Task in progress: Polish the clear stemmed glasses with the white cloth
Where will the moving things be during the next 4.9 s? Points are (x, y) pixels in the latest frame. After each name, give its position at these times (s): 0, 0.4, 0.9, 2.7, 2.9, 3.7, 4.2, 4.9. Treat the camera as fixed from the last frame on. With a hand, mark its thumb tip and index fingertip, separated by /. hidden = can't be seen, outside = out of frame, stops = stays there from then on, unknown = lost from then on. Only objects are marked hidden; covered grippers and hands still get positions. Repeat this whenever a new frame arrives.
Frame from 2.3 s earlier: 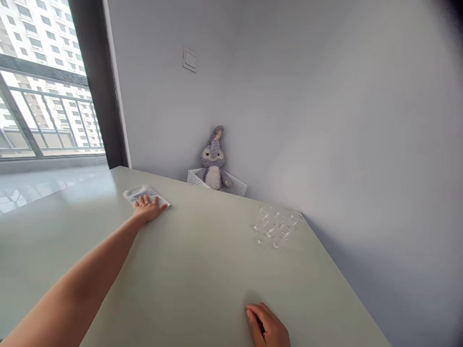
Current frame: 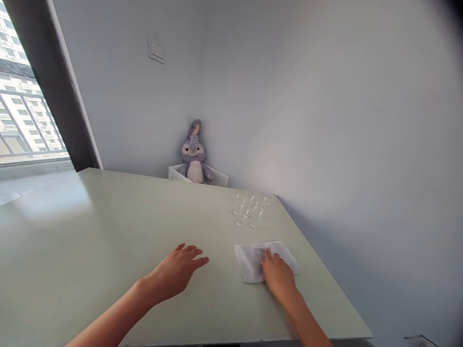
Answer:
white cloth: (265, 261) (227, 264) (207, 255) stops
clear stemmed glass: hidden (243, 211) (223, 218) (134, 195) stops
clear stemmed glass: (255, 215) (255, 215) (255, 215) (255, 215) (255, 215) (256, 215) (235, 216) (138, 214)
left hand: (185, 267)/(209, 260) (188, 273)/(214, 269) (187, 236)/(193, 236) (139, 210)/(138, 210) (136, 211)/(136, 209) (133, 214)/(129, 208) (126, 216)/(118, 209) (94, 213)/(83, 210)
right hand: (265, 262)/(266, 252) (242, 232)/(241, 225) (221, 223)/(222, 218) unknown

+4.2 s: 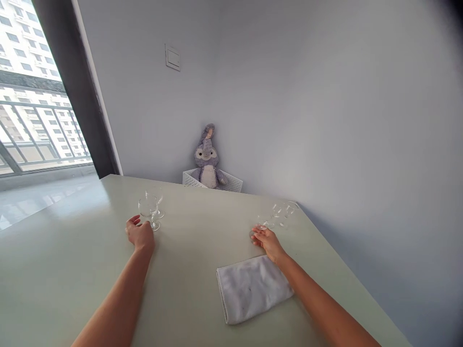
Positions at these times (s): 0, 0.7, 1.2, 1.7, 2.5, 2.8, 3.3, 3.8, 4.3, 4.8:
white cloth: (253, 288) (253, 288) (253, 288) (253, 288) (253, 288) (253, 288) (253, 288) (253, 288) (252, 286) (239, 290)
clear stemmed glass: (258, 227) (163, 225) (140, 227) stops
clear stemmed glass: (273, 214) (273, 214) (273, 214) (274, 216) (212, 207) (181, 206) (174, 205) stops
clear stemmed glass: (287, 214) (287, 214) (287, 214) (287, 214) (287, 214) (287, 214) (287, 214) (288, 216) (236, 214) (174, 218)
left hand: (148, 225)/(140, 217) (119, 223)/(109, 220) (101, 227)/(85, 222) (173, 227)/(171, 223) (207, 237)/(205, 247) (175, 221)/(179, 226) (160, 222)/(163, 223) (169, 220)/(169, 220) (234, 290)/(242, 279) (230, 295)/(245, 282)
right hand: (254, 234)/(255, 227) (160, 238)/(159, 233) (171, 240)/(166, 230) (274, 224)/(277, 222) (208, 211)/(209, 208) (177, 210)/(177, 207) (205, 217)/(206, 213) (283, 221)/(288, 218) (230, 219)/(231, 217) (169, 226)/(170, 222)

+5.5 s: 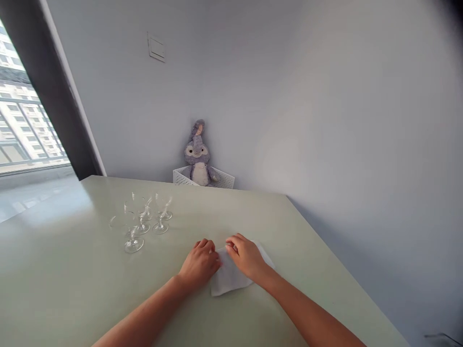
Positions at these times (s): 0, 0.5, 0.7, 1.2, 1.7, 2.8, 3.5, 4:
white cloth: (237, 269) (221, 238) (213, 217) (271, 207) (277, 231) (249, 288) (250, 285) (257, 251)
clear stemmed glass: (164, 205) (164, 205) (164, 205) (164, 205) (164, 205) (164, 207) (183, 208) (210, 220)
left hand: (221, 262)/(218, 263) (206, 238)/(208, 244) (202, 236)/(204, 240) (201, 235)/(203, 238) (201, 233)/(204, 237) (173, 219)/(162, 216) (177, 213)/(184, 210) (204, 214)/(206, 217)
right hand: (227, 246)/(224, 246) (203, 240)/(207, 231) (198, 222)/(204, 210) (260, 204)/(264, 200) (262, 227)/(268, 219) (233, 293)/(225, 262) (231, 272)/(231, 253) (270, 238)/(263, 236)

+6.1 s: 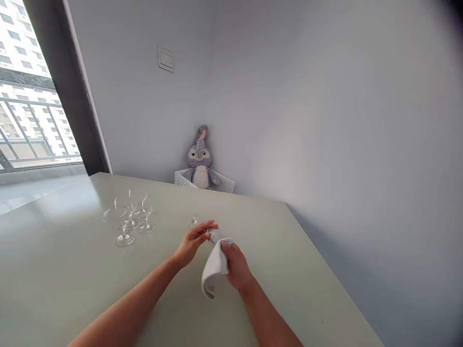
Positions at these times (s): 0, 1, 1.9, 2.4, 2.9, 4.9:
white cloth: (216, 262) (220, 254) (223, 252) (235, 264) (246, 266) (217, 265)
clear stemmed glass: (208, 230) (208, 234) (220, 238) (227, 245) (227, 273) (221, 245)
left hand: (209, 232)/(214, 222) (212, 238)/(219, 229) (210, 237)/(215, 230) (219, 246)/(222, 242) (214, 273)/(222, 289) (229, 247)/(225, 227)
right hand: (218, 247)/(214, 251) (219, 248)/(215, 250) (224, 254)/(224, 258) (235, 257)/(234, 260) (259, 267)/(243, 267) (218, 263)/(219, 267)

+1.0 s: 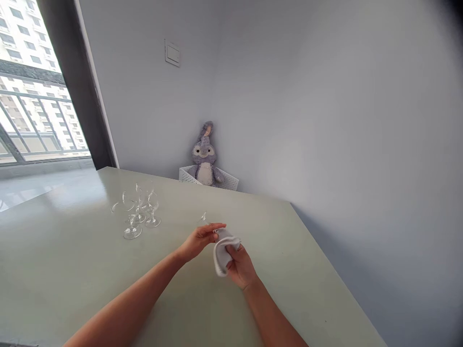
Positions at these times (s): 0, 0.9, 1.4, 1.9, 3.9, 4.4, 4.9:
white cloth: (226, 251) (228, 249) (240, 261) (252, 263) (222, 261) (234, 263) (237, 232)
clear stemmed glass: (215, 230) (226, 235) (235, 243) (239, 272) (230, 243) (232, 237) (227, 227)
left hand: (217, 234)/(224, 226) (215, 234)/(220, 226) (224, 243)/(227, 239) (219, 269)/(227, 285) (235, 243)/(231, 224) (231, 242)/(235, 222) (236, 238)/(228, 213)
right hand: (224, 245)/(220, 246) (229, 251)/(229, 254) (240, 254)/(239, 257) (265, 265)/(249, 264) (223, 259)/(223, 263) (234, 259)/(238, 265) (236, 238)/(233, 246)

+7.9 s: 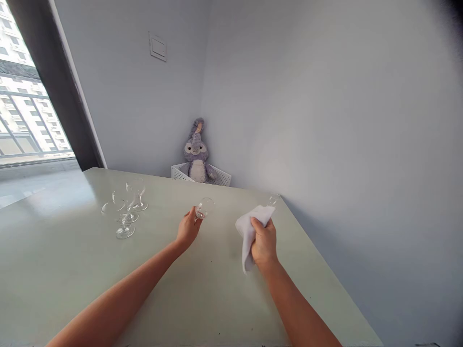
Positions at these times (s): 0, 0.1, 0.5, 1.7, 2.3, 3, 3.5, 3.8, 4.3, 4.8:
white cloth: (251, 231) (234, 232) (216, 231) (234, 257) (233, 250) (226, 226) (231, 216) (228, 211) (220, 236) (229, 224)
clear stemmed glass: (203, 209) (213, 213) (215, 223) (224, 253) (222, 259) (219, 235) (224, 222) (226, 209) (221, 225) (208, 219)
left hand: (201, 218)/(202, 215) (206, 220)/(210, 215) (206, 226)/(215, 217) (222, 253)/(214, 265) (218, 261)/(205, 267) (213, 242)/(204, 251) (216, 229)/(218, 215) (214, 221)/(219, 205) (224, 223)/(222, 209) (217, 214)/(213, 215)
right hand: (252, 219)/(255, 214) (237, 219)/(238, 210) (214, 235)/(211, 231) (237, 273)/(237, 276) (238, 267)/(230, 271) (223, 246)/(216, 231) (243, 211)/(234, 212) (234, 217)/(223, 211) (230, 228)/(222, 234) (232, 231)/(225, 223)

